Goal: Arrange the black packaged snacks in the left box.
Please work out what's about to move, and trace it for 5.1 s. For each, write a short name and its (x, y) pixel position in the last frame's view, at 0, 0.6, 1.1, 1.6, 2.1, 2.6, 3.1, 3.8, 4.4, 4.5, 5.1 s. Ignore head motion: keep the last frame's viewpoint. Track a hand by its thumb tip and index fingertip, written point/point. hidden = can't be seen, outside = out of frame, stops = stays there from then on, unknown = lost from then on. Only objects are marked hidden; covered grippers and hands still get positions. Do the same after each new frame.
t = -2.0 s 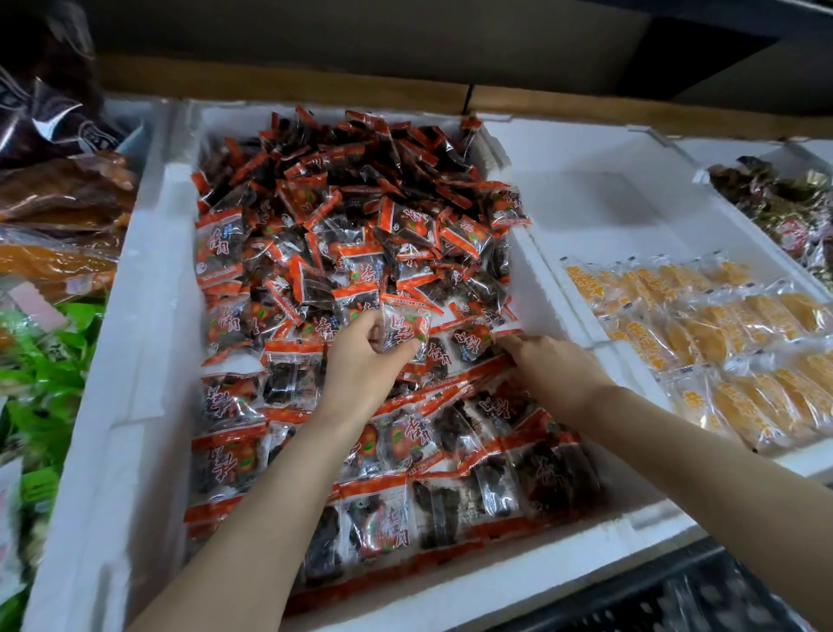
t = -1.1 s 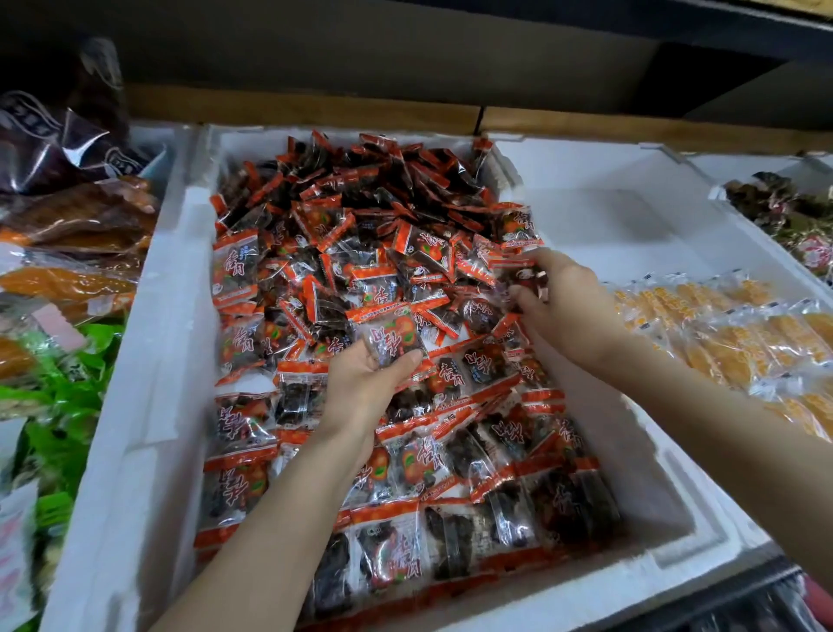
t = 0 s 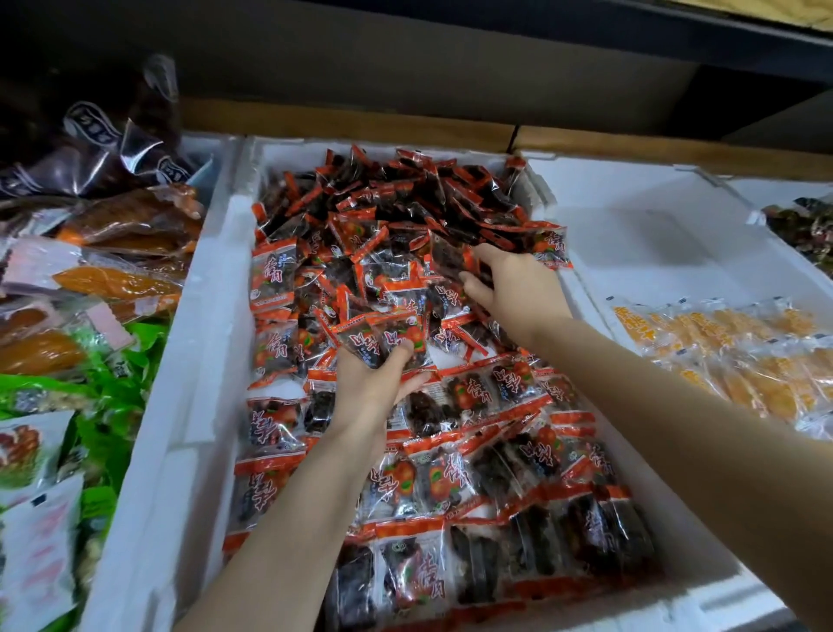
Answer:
bunch of black snack packets with orange edges: (377, 336) (390, 334) (417, 347) (434, 346) (423, 343) (438, 352) outside hidden outside outside hidden
black snack packet with orange edges: (456, 261) (450, 357) (482, 364) (520, 370) hidden hidden hidden hidden hidden hidden hidden
black snack packet with orange edges: hidden hidden hidden hidden (516, 317) (532, 355) outside (432, 582) (250, 592) (257, 612) (257, 612)
left hand: (420, 331)/(364, 323) (440, 308)/(399, 308) (488, 330)/(423, 320) (496, 361)/(447, 340) (468, 339)/(403, 330) (496, 348)/(406, 335) unknown
right hand: (461, 270)/(466, 258) (467, 365)/(446, 341) (451, 371)/(460, 346) (478, 380)/(504, 346) (547, 310)/(530, 292) (544, 401)/(547, 370) outside/(760, 573) (418, 569)/(424, 520) (272, 571)/(268, 521) (230, 581)/(235, 507) unknown

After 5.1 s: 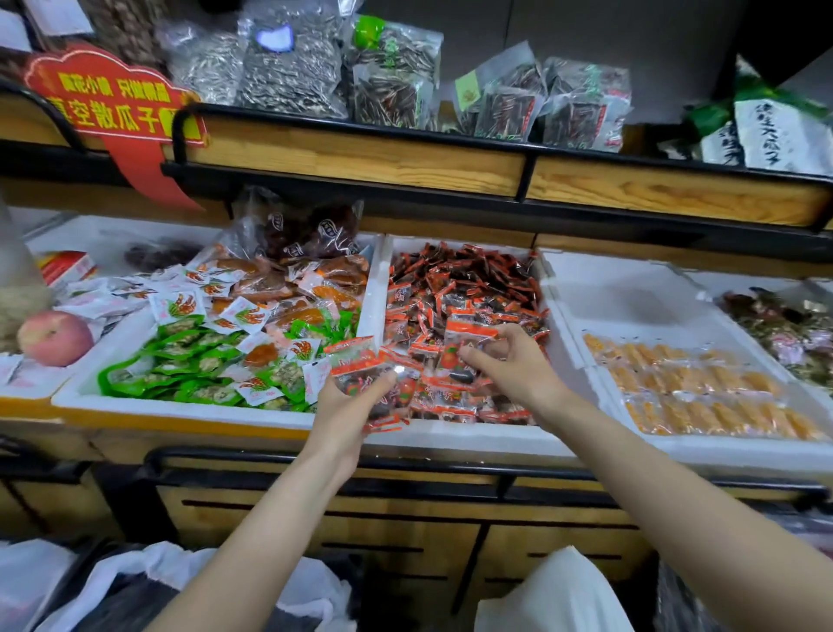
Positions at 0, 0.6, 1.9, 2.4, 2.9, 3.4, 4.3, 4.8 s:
bunch of black snack packets with orange edges: (367, 373) (364, 339) (454, 336) (440, 332) (437, 333) (441, 335) (474, 345) (470, 333)
black snack packet with orange edges: (466, 352) (443, 376) (427, 420) stops
black snack packet with orange edges: hidden hidden (481, 366) (465, 419) (468, 405) (453, 420) stops
black snack packet with orange edges: hidden hidden hidden hidden hidden hidden (480, 365) (497, 387)
left hand: (399, 374)/(382, 363) (394, 340)/(364, 315) (478, 324)/(461, 333) (456, 329)/(453, 332) (456, 340)/(450, 333) (463, 320)/(450, 330) (479, 339)/(485, 332) (471, 320)/(474, 323)
right hand: (457, 348)/(478, 337) (448, 378)/(447, 357) (481, 368)/(485, 367) (465, 419)/(467, 411) (468, 401)/(475, 405) (465, 411)/(446, 396) (462, 364)/(480, 348) (494, 375)/(503, 369)

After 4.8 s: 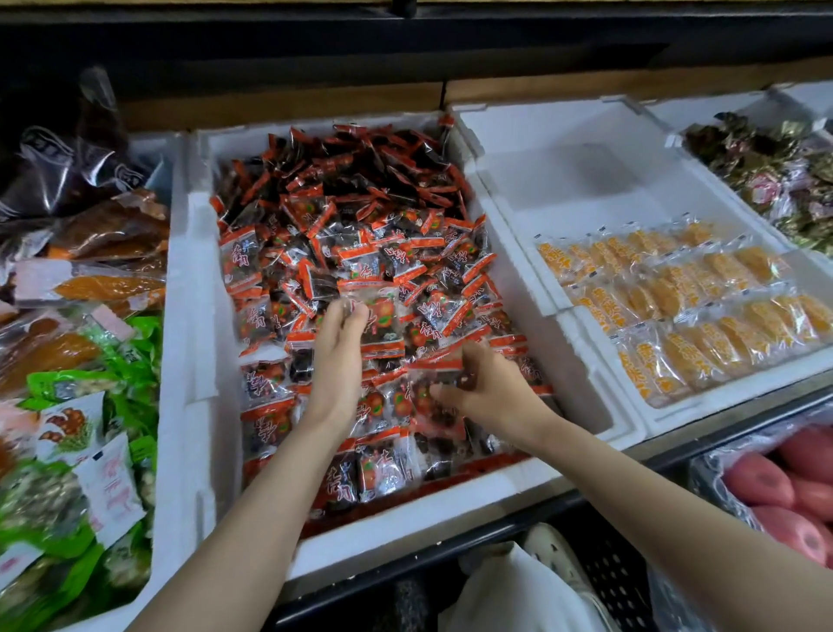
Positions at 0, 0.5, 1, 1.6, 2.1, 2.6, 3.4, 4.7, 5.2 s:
bunch of black snack packets with orange edges: (371, 317) (392, 333) hidden hidden hidden hidden hidden hidden hidden
black snack packet with orange edges: (436, 401) (427, 448) stops
black snack packet with orange edges: hidden hidden (464, 388) (470, 437) stops
black snack packet with orange edges: hidden hidden hidden hidden (437, 300) (468, 302) (514, 426) stops
black snack packet with orange edges: hidden hidden hidden hidden hidden hidden hidden (418, 282) (403, 257)
left hand: (368, 298)/(375, 293) (390, 325)/(384, 344) (441, 388)/(432, 355) (438, 419)/(429, 370) (436, 305)/(416, 271) (478, 314)/(465, 290) (422, 296)/(418, 245) (340, 264)/(296, 246) (336, 276)/(293, 244)
right hand: (428, 385)/(441, 373) (429, 415)/(420, 387) (458, 367)/(472, 371) (457, 420)/(444, 403) (439, 301)/(440, 264) (472, 319)/(476, 303) (473, 284)/(456, 233) (415, 298)/(420, 269) (409, 256)/(406, 259)

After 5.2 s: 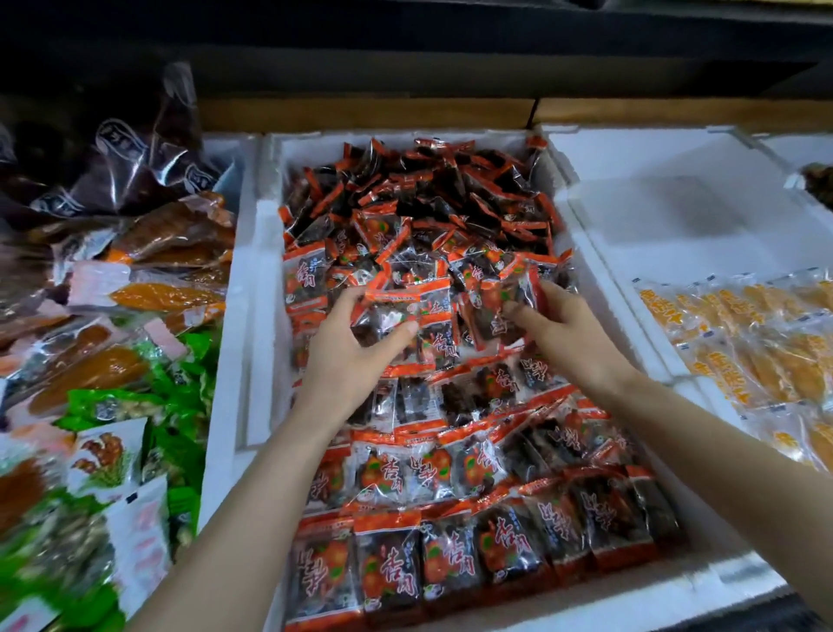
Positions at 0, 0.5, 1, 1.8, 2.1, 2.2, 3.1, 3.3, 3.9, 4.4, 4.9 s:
black snack packet with orange edges: (505, 302) (428, 354) (322, 459) (321, 468) stops
black snack packet with orange edges: hidden hidden hidden (377, 326) (392, 340) (400, 344) (405, 413) (374, 457) (382, 464) stops
black snack packet with orange edges: (388, 319) (347, 299) (319, 293) (351, 324) (366, 314) (369, 314) (348, 301) (368, 315) (427, 350) (473, 361) (469, 346)
black snack packet with orange edges: (306, 274) (306, 274) (306, 274) (306, 274) (306, 274) (306, 274) (306, 274) (306, 274) (306, 274) (306, 274) (323, 277)
left hand: (419, 315)/(369, 270) (375, 309)/(338, 250) (344, 300)/(307, 248) (405, 320)/(372, 291) (388, 313)/(381, 301) (399, 324)/(385, 299) (365, 305)/(344, 279) (376, 316)/(360, 288) (420, 357)/(417, 336) (345, 301)/(313, 258) (345, 281)/(334, 255)
right hand: (504, 298)/(497, 299) (401, 357)/(401, 351) (310, 447)/(312, 425) (355, 352)/(376, 317) (391, 329)/(391, 326) (404, 321)/(404, 313) (396, 412)/(398, 383) (362, 450)/(361, 421) (420, 375)/(419, 359) (453, 373)/(466, 371) (452, 360)/(468, 353)

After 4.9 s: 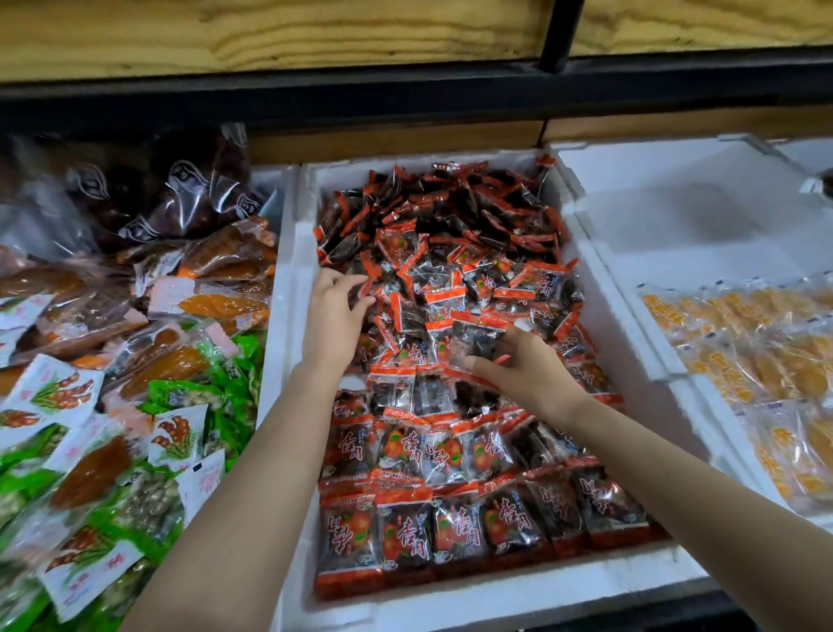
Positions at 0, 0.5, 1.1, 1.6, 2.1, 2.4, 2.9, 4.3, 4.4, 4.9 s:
black snack packet with orange edges: (476, 345) (443, 322) (476, 366) (456, 383) (454, 438) (442, 447) hidden (445, 439) stops
black snack packet with orange edges: (351, 287) (415, 328) (424, 376) (366, 339) (363, 346) (372, 352) (462, 400) (493, 442) stops
black snack packet with orange edges: hidden hidden hidden hidden hidden hidden hidden (403, 303) (404, 299) (432, 284)
left hand: (370, 290)/(361, 268) (389, 290)/(440, 305) (432, 348)/(448, 361) (372, 338)/(375, 323) (374, 334)/(381, 328) (391, 337)/(376, 322) (453, 446)/(451, 386) (377, 339)/(365, 301) (381, 346)/(367, 308) (361, 313)/(347, 310)
right hand: (461, 357)/(476, 352) (488, 352)/(454, 315) (461, 384)/(478, 320) (456, 396)/(460, 362) (440, 427)/(443, 418) (433, 428)/(426, 408) (459, 386)/(457, 375) (414, 308)/(406, 287) (411, 302)/(406, 279) (442, 282)/(434, 280)

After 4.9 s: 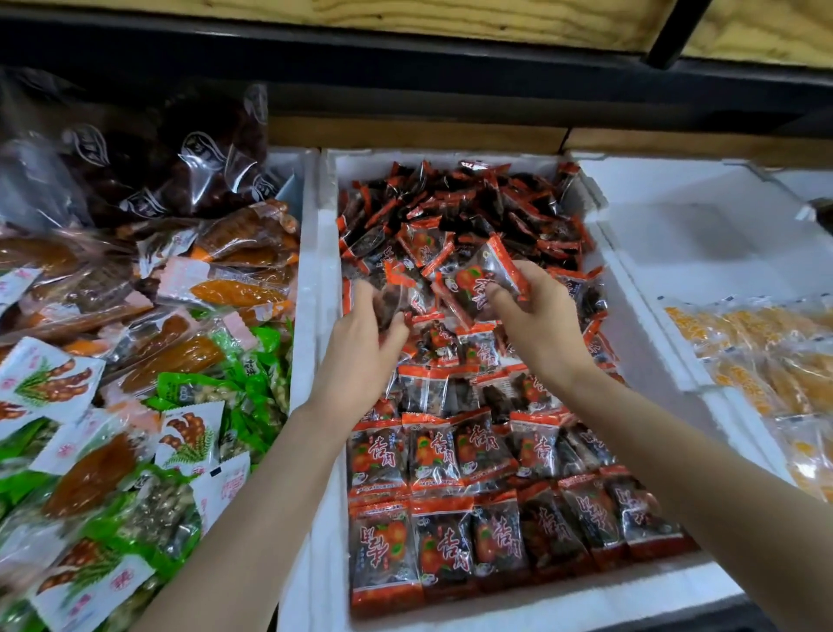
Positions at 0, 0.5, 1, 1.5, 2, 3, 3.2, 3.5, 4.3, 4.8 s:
small bunch of black snack packets with orange edges: (394, 302) (421, 335) (431, 353) (356, 301) (348, 296) (501, 359) (519, 354) (517, 365) (537, 368) (547, 383)
black snack packet with orange edges: (482, 283) (446, 344) (458, 356) hidden hidden hidden hidden hidden hidden hidden
black snack packet with orange edges: hidden hidden hidden (464, 286) (460, 279) (569, 438) (578, 436) (585, 448) stops
left hand: (402, 310)/(387, 306) (438, 310)/(441, 319) (478, 375)/(436, 338) (389, 300)/(330, 279) (382, 294)/(312, 270) (522, 369)/(464, 309) (552, 358)/(475, 313) (552, 368)/(477, 329) (563, 374)/(528, 349) (564, 382)/(561, 382)
right hand: (492, 282)/(484, 279) (437, 379)/(440, 310) (448, 345)/(454, 370) (441, 358)/(426, 293) (447, 290)/(466, 275) (552, 405)/(550, 412) (561, 409)/(550, 411) (564, 395)/(550, 375) (560, 437)/(559, 377) (631, 418)/(624, 391)

